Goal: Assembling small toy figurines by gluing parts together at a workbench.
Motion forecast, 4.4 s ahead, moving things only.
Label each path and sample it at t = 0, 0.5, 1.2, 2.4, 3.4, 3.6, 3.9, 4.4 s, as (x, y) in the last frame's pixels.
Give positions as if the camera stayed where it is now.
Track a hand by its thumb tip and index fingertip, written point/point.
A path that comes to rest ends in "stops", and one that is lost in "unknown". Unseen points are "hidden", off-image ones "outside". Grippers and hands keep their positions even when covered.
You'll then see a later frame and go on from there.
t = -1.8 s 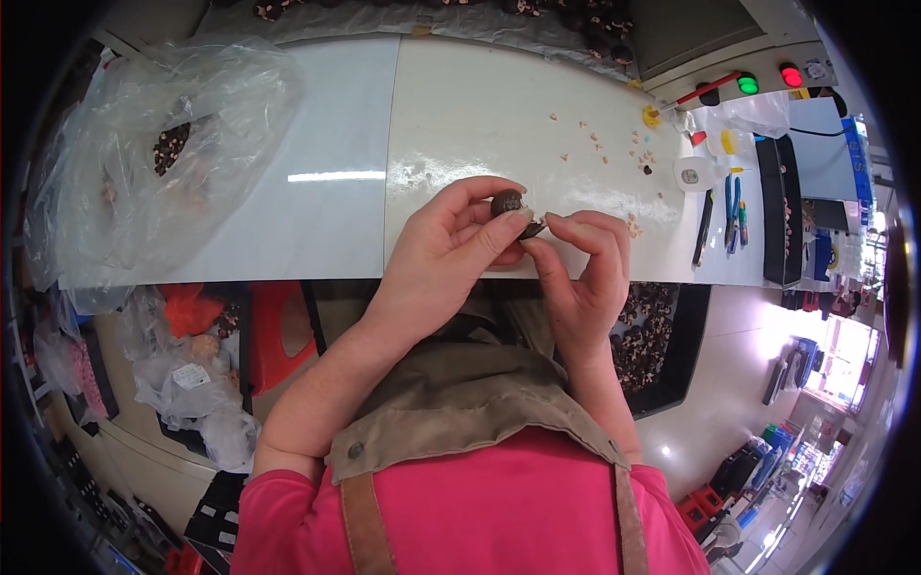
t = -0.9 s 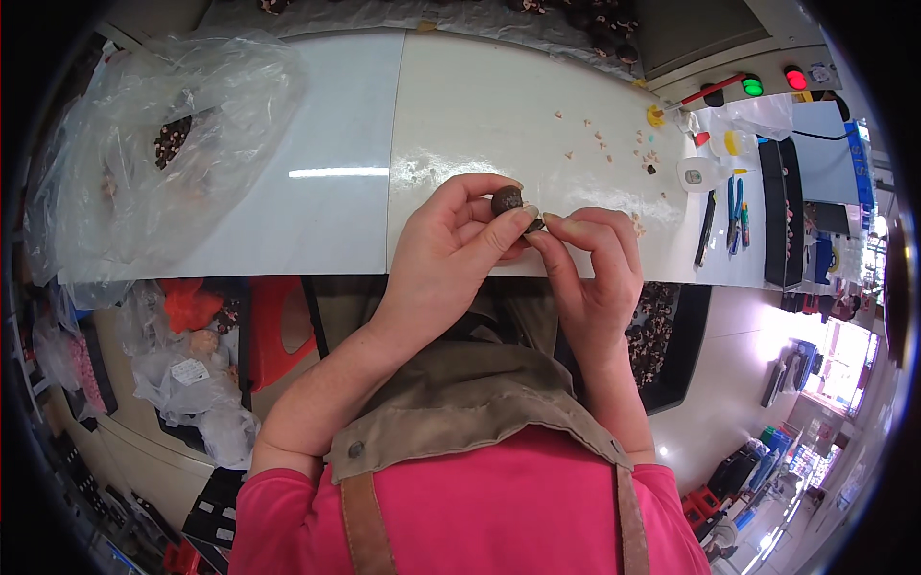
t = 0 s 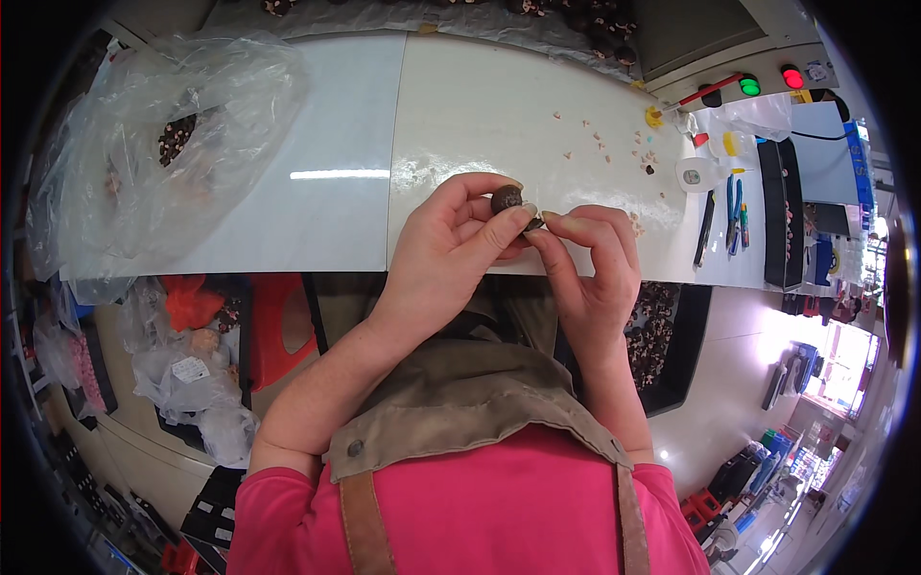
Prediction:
left hand: (515, 210)/(514, 187) (518, 211)/(513, 188) (518, 214)/(517, 187) (513, 212)/(518, 182) (520, 223)/(525, 170) (521, 224)/(525, 174) (524, 211)/(527, 169) (518, 209)/(526, 180)

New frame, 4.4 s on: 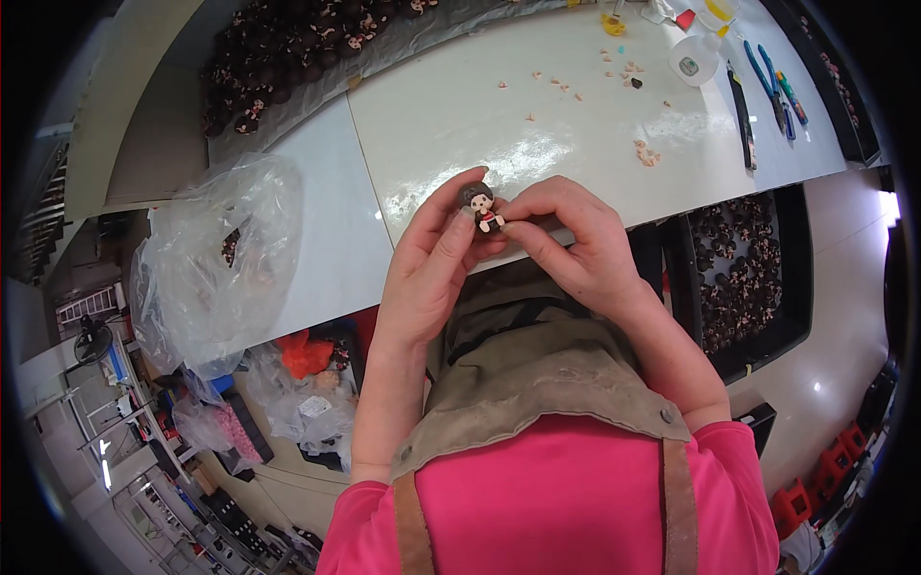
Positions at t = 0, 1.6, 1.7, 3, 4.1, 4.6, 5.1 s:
small brown monkey figurine with red bib: hidden hidden hidden (514, 232) (541, 265) stops
left hand: (464, 212)/(479, 175) (416, 232)/(419, 172) (411, 211)/(413, 158) (468, 228)/(516, 215) (519, 233)/(550, 237) (509, 228)/(539, 234) (507, 230)/(541, 233)
right hand: (517, 230)/(514, 213) (680, 109)/(671, 94) (680, 113)/(672, 99) (577, 268)/(580, 240) (557, 296)/(560, 264) (551, 294)/(555, 260) (554, 293)/(559, 271)

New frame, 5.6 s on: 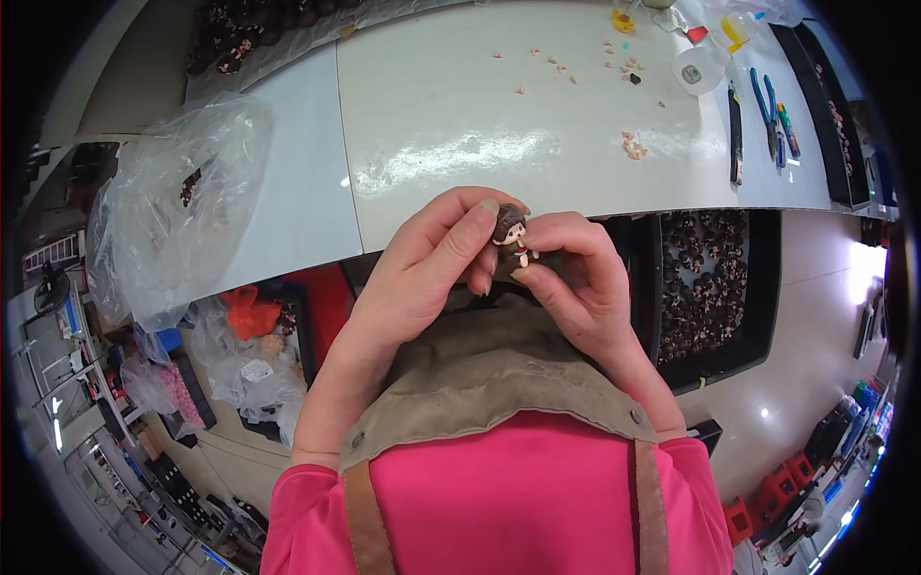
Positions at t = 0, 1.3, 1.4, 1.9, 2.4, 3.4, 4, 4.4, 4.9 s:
left hand: (483, 200)/(518, 207) (483, 218)/(515, 201) (482, 217)/(514, 200) (487, 224)/(515, 192) (488, 223)/(511, 183) (482, 221)/(494, 195) (476, 213)/(495, 185) stops
right hand: (518, 272)/(530, 241) (533, 262)/(538, 230) (529, 265)/(535, 232) (525, 269)/(542, 236) (527, 264)/(549, 231) (513, 271)/(540, 239) (512, 268)/(542, 230) stops

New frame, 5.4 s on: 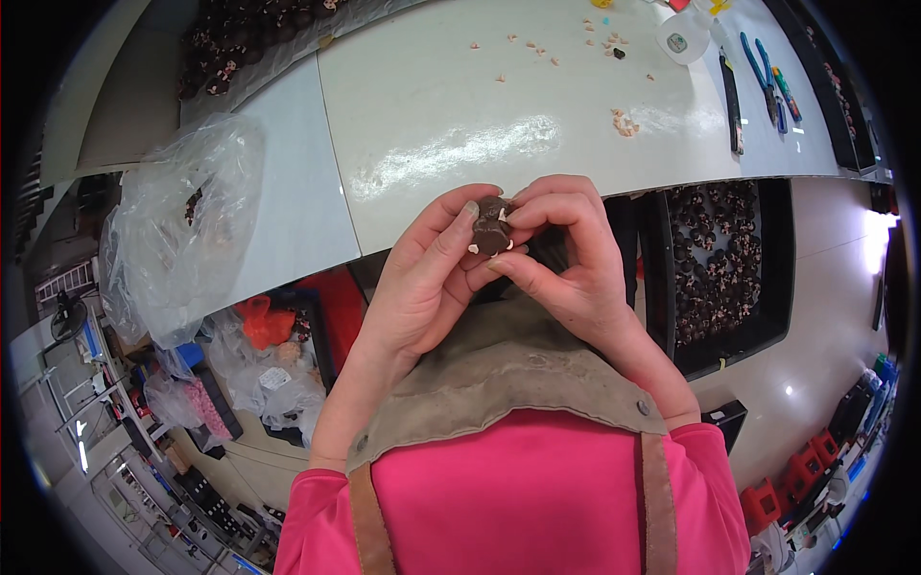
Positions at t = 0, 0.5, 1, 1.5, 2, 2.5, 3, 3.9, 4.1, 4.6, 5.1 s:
left hand: (459, 211)/(487, 189) (464, 213)/(492, 192) (455, 209)/(480, 170) (455, 214)/(477, 172) (457, 213)/(486, 175) (466, 216)/(486, 177) (458, 212)/(488, 168) (460, 214)/(480, 172) (462, 216)/(485, 174) (476, 232)/(474, 179) (479, 234)/(471, 184)
right hand: (496, 266)/(519, 220) (503, 264)/(523, 222) (505, 259)/(526, 225) (507, 258)/(525, 226) (510, 262)/(525, 237) (506, 263)/(528, 230) (509, 256)/(530, 224) (509, 256)/(527, 229) (508, 260)/(529, 230) (515, 254)/(529, 232) (514, 257)/(522, 239)

